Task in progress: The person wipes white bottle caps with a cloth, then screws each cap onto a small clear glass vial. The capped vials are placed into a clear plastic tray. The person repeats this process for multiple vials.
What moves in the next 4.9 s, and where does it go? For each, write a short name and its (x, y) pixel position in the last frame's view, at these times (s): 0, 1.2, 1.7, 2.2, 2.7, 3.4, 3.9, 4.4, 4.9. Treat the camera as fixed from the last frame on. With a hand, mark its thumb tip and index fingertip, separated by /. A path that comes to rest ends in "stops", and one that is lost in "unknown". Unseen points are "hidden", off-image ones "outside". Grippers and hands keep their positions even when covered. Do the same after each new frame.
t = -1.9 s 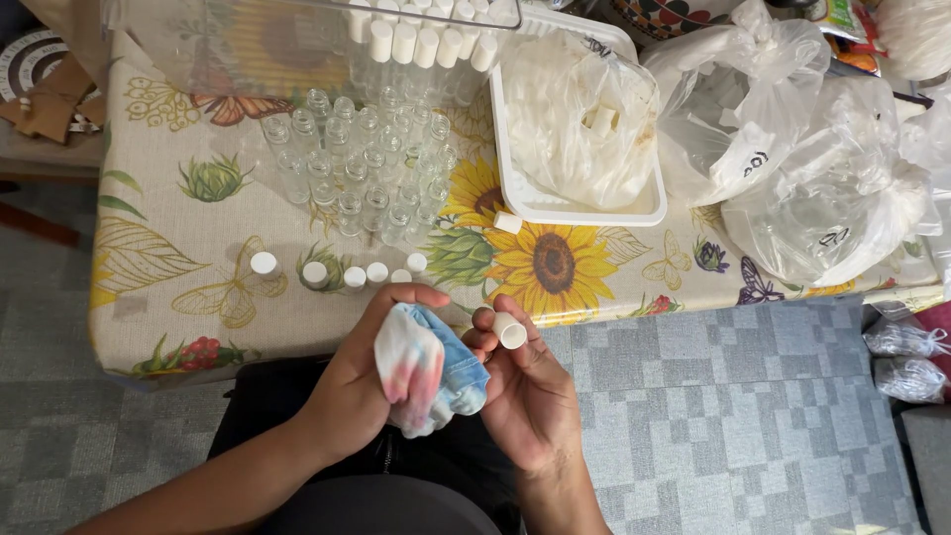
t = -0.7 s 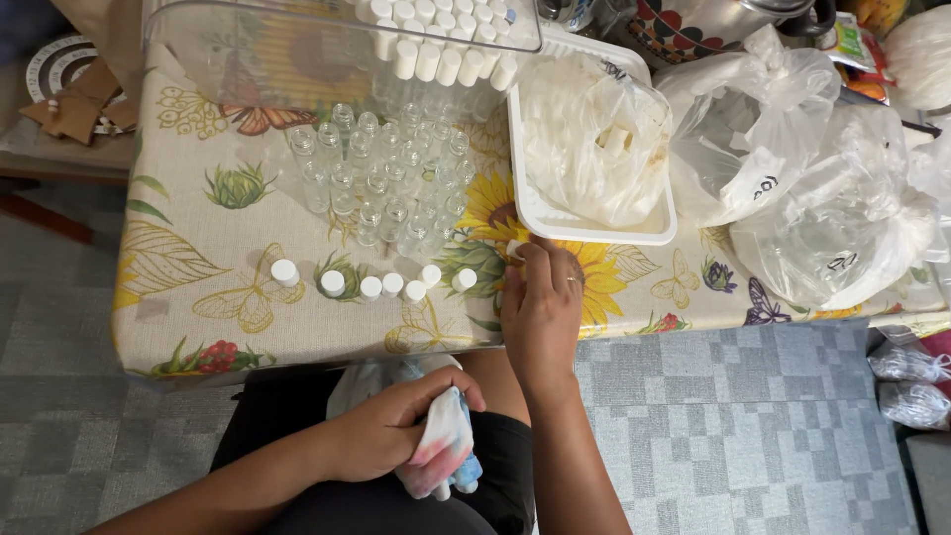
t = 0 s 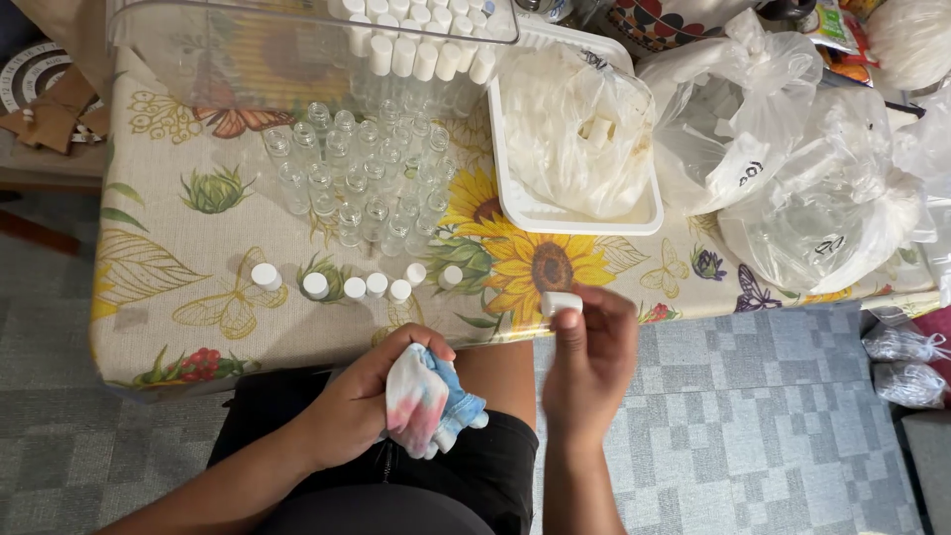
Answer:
white, blue and pink cloth: (426, 401) (413, 412) (329, 400) stops
white bottle cap: (562, 303) (477, 406) (397, 212) (362, 73) outside outside outside outside outside
small clear glass vial: hidden hidden hidden (241, 80) outside outside outside outside (209, 72)
left hand: (428, 401)/(444, 362) (407, 397)/(438, 361) (209, 272)/(238, 232) (263, 117)/(247, 81) outside outside outside outside (302, 209)/(285, 163)
right hand: (551, 310)/(561, 296) (475, 408)/(488, 381) (405, 232)/(408, 186) (283, 64)/(233, 19) outside outside outside outside (255, 87)/(227, 51)

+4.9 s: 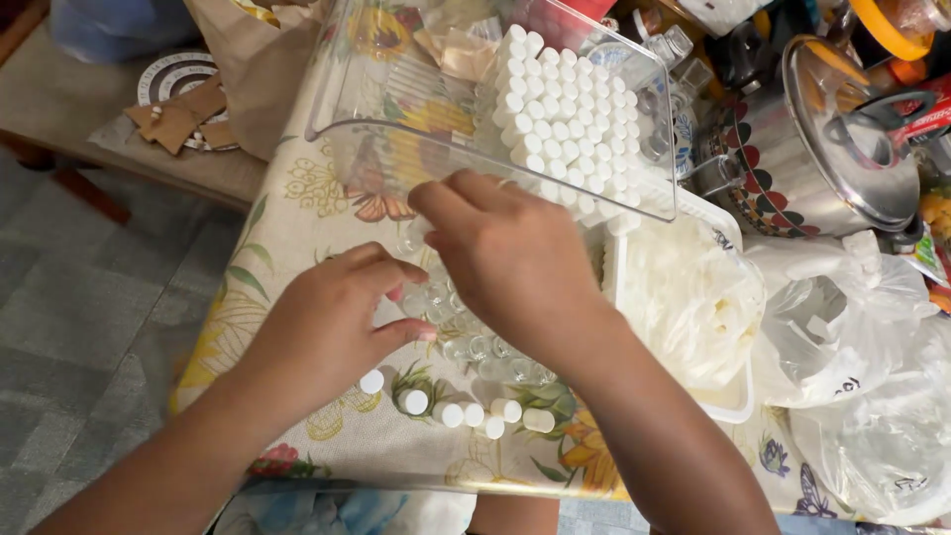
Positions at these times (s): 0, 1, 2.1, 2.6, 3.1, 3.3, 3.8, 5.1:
white bottle cap: (524, 190) (418, 214) stops
white bottle cap: (370, 382) (508, 296) (457, 295) (451, 282) (375, 217) stops
white bottle cap: (415, 401) (415, 401) (415, 401) (415, 401) hidden hidden hidden (494, 301)
small clear glass vial: (412, 296) (394, 283) (402, 299) (404, 286) (363, 242) (371, 242) stops
left hand: (420, 341)/(416, 290) (415, 308)/(397, 261) (429, 327)/(415, 279) (424, 300)/(406, 267) (375, 249)/(359, 211) (379, 258)/(333, 210) (447, 327)/(436, 295) (446, 337)/(456, 299)
right hand: (435, 241)/(428, 212) (509, 327)/(523, 290) (480, 306)/(486, 271) (447, 295)/(474, 266) (421, 447)/(393, 403) (499, 346)/(463, 312) (490, 329)/(453, 292) (485, 301)/(501, 237)

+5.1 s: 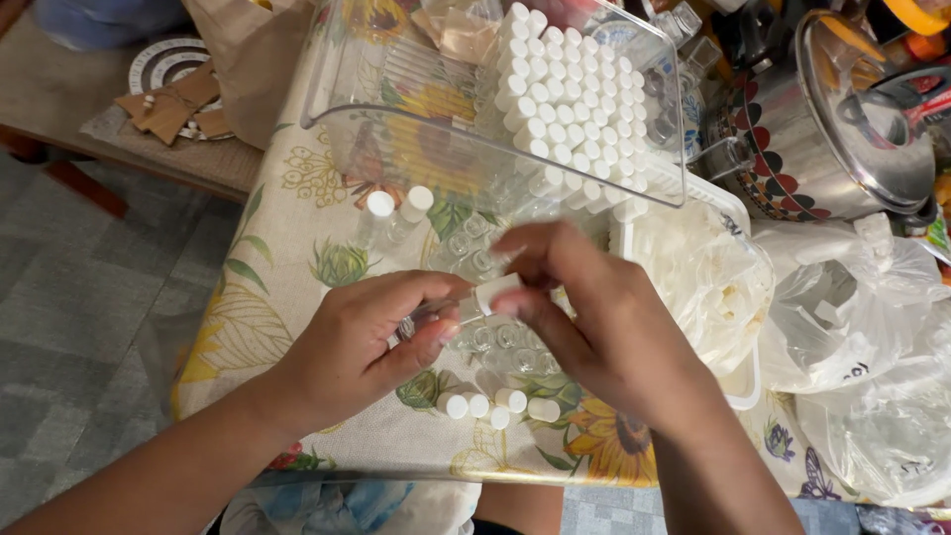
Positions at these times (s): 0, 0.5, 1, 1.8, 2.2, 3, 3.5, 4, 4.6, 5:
white bottle cap: (498, 293) (484, 305) (390, 284) (375, 257) (375, 257) (375, 257) (375, 257) (313, 132) hidden hidden
white bottle cap: (455, 406) (455, 406) hidden hidden (488, 339) (480, 350) (610, 93) hidden hidden hidden
small clear glass vial: (450, 312) (457, 311) (373, 301) (368, 281) (368, 281) (368, 281) (368, 281) (329, 175) hidden hidden
small clear glass vial: hidden hidden hidden (458, 348) (451, 344) (452, 353) (555, 127) (521, 118) hidden hidden
left hand: (449, 330)/(458, 290) (456, 326)/(456, 279) (384, 302)/(373, 263) (472, 363)/(457, 327) (458, 358)/(460, 323) (456, 363)/(456, 334) (413, 298)/(348, 224) (345, 177)/(307, 133) (474, 139)/(489, 105) (474, 132)/(486, 124)
right hand: (490, 293)/(505, 226) (494, 282)/(523, 300) (460, 444)/(450, 419) (519, 374)/(486, 347) (494, 379)/(537, 340) (513, 393)/(505, 353) (619, 113)/(628, 74) (533, 128)/(523, 104) (540, 155)/(522, 141) (551, 99)/(543, 86)

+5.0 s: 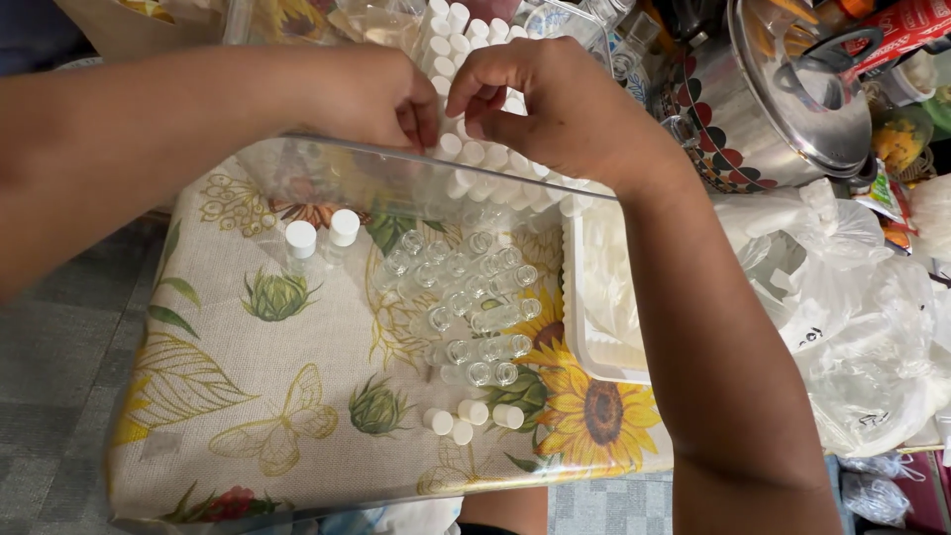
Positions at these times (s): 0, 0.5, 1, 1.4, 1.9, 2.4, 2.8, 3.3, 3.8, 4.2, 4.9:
white bottle cap: (508, 416) (508, 416) (508, 416) (508, 416) (508, 416) (508, 416) (508, 416) (522, 414) (419, 279) (423, 300) (434, 310)
white bottle cap: (343, 224) (404, 156) (473, 77) hidden hidden hidden hidden hidden hidden hidden hidden
white bottle cap: (300, 236) (300, 236) (397, 318) (304, 241) (376, 111) hidden hidden hidden hidden hidden hidden
small clear glass vial: (336, 250) (382, 187) (433, 116) hidden hidden hidden hidden hidden hidden hidden hidden
small clear glass vial: (297, 262) (297, 262) (356, 300) (261, 255) (357, 121) hidden hidden hidden hidden hidden hidden
small clear glass vial: hidden hidden hidden hidden hidden hidden hidden hidden (369, 300) (360, 331) (363, 338)
left hand: (408, 154)/(421, 143) (284, 298)/(271, 245) (316, 314)/(329, 287) (237, 295)/(252, 256) (352, 154)/(372, 133) (389, 207)/(389, 193) (360, 137)/(369, 136) (357, 314)/(358, 254) (372, 327)/(359, 290) (368, 353)/(357, 313) (359, 372)/(358, 320)
right hand: (475, 122)/(463, 109) (364, 271)/(332, 235) (454, 108)/(442, 66) (452, 123)/(429, 115) (504, 122)/(484, 78) (576, 235)/(573, 196) (588, 349)/(588, 328) (533, 436)/(536, 407) (428, 319)/(406, 293) (426, 320)/(424, 280) (426, 318)/(434, 296)

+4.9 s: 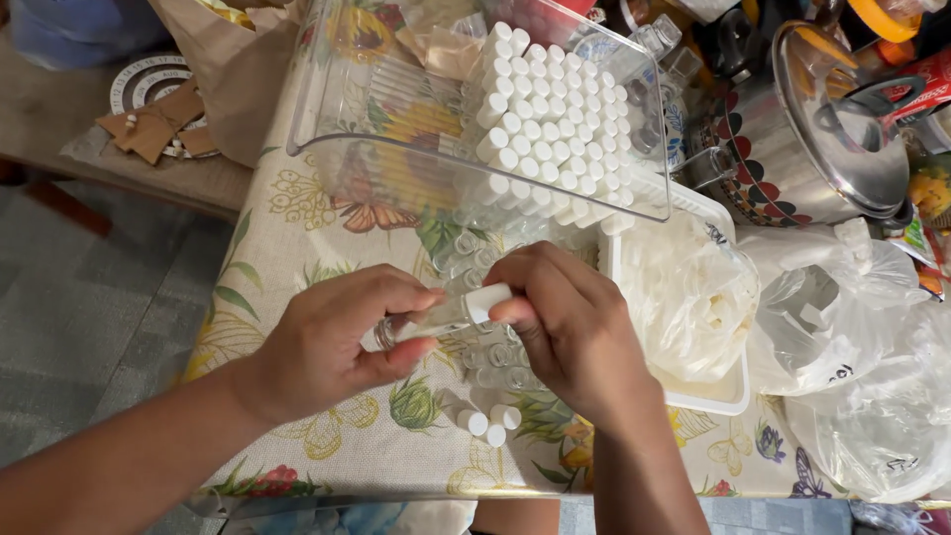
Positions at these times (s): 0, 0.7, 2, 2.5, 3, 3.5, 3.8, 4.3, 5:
white bottle cap: (507, 418) (507, 418) (507, 418) (507, 418) (510, 413) (536, 387) (512, 388) (509, 382) (504, 374)
small clear glass vial: hidden hidden hidden hidden (478, 323) (479, 374) (473, 387) (463, 382) (461, 375)
left hand: (426, 349)/(427, 302) (422, 331)/(419, 284) (417, 350)/(421, 309) (441, 352)/(441, 330) (473, 347)/(474, 312) (470, 390)/(471, 349) (468, 400)/(481, 368) (468, 402)/(469, 364) (461, 399)/(465, 360)
right hand: (490, 304)/(499, 285) (478, 307)/(479, 269) (538, 187)/(515, 173) (629, 395)/(637, 362) (520, 433)/(526, 415) (547, 415)/(569, 392) (527, 400)/(540, 382) (523, 420)/(542, 376) (511, 399)/(533, 354)

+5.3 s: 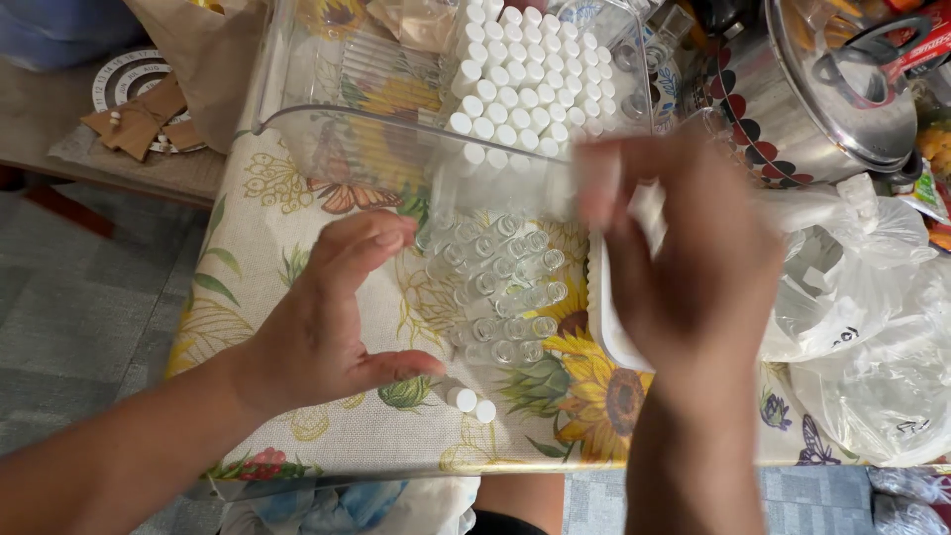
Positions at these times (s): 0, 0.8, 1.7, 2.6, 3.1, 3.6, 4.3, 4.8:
white bottle cap: (484, 410) (484, 410) (542, 383) (480, 369) (494, 359) hidden hidden hidden
small clear glass vial: hidden hidden (453, 349) (447, 369) (443, 361) (448, 59) hidden hidden
left hand: (432, 368)/(388, 252) (431, 322)/(413, 254) (446, 374)/(460, 330) (447, 382)/(456, 365) (459, 403)/(468, 334) (444, 390)/(448, 310) (439, 372)/(443, 306) (458, 364)/(460, 322)
right hand: (594, 189)/(601, 167) (472, 86)/(438, 74) (548, 409)/(571, 382) (481, 390)/(488, 367) (503, 363)/(516, 328) (472, 30)/(467, 7) (694, 76)/(707, 59) (783, 292)/(783, 275)

